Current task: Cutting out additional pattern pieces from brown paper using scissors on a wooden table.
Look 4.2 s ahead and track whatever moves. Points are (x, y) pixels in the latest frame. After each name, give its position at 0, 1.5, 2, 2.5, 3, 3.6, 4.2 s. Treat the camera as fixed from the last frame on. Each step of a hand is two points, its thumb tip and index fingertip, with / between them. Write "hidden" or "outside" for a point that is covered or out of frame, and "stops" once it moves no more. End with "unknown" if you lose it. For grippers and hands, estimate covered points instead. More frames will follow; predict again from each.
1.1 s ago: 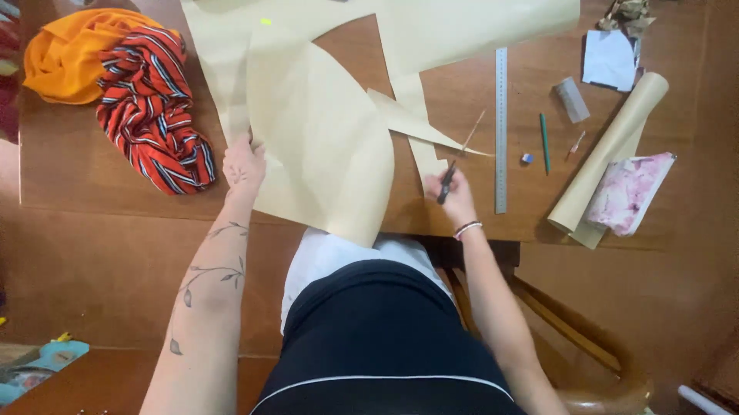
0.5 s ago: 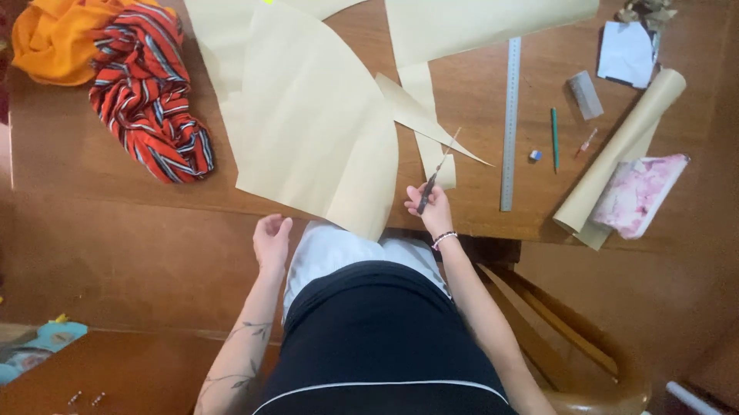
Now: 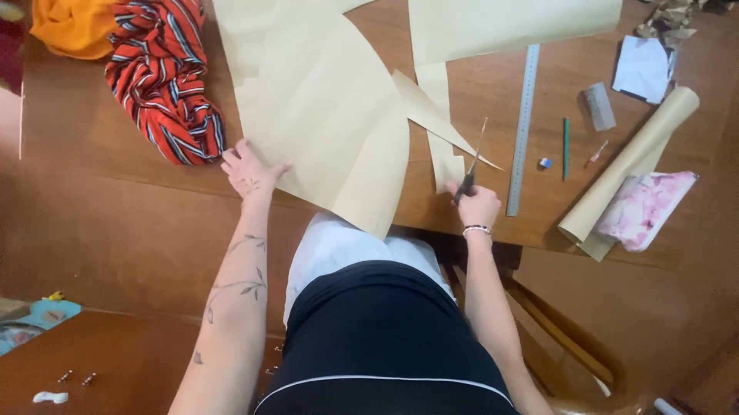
curved brown paper pattern piece: (329, 118) (432, 112) (368, 104) (374, 97) stops
black-handled scissors: (471, 172) hidden hidden hidden (499, 175) stops
left hand: (289, 168)/(250, 146) (346, 54)/(338, 56) (289, 87)/(281, 64) (273, 160)/(265, 147) (275, 154)/(262, 142) (267, 159)/(265, 156) (271, 163)/(267, 157)
right hand: (448, 185)/(457, 196) (546, 75)/(564, 44) (472, 36)/(480, 29) (484, 50)/(508, 49) (494, 157)/(487, 157) (450, 186)/(440, 201) (465, 190)/(448, 204)

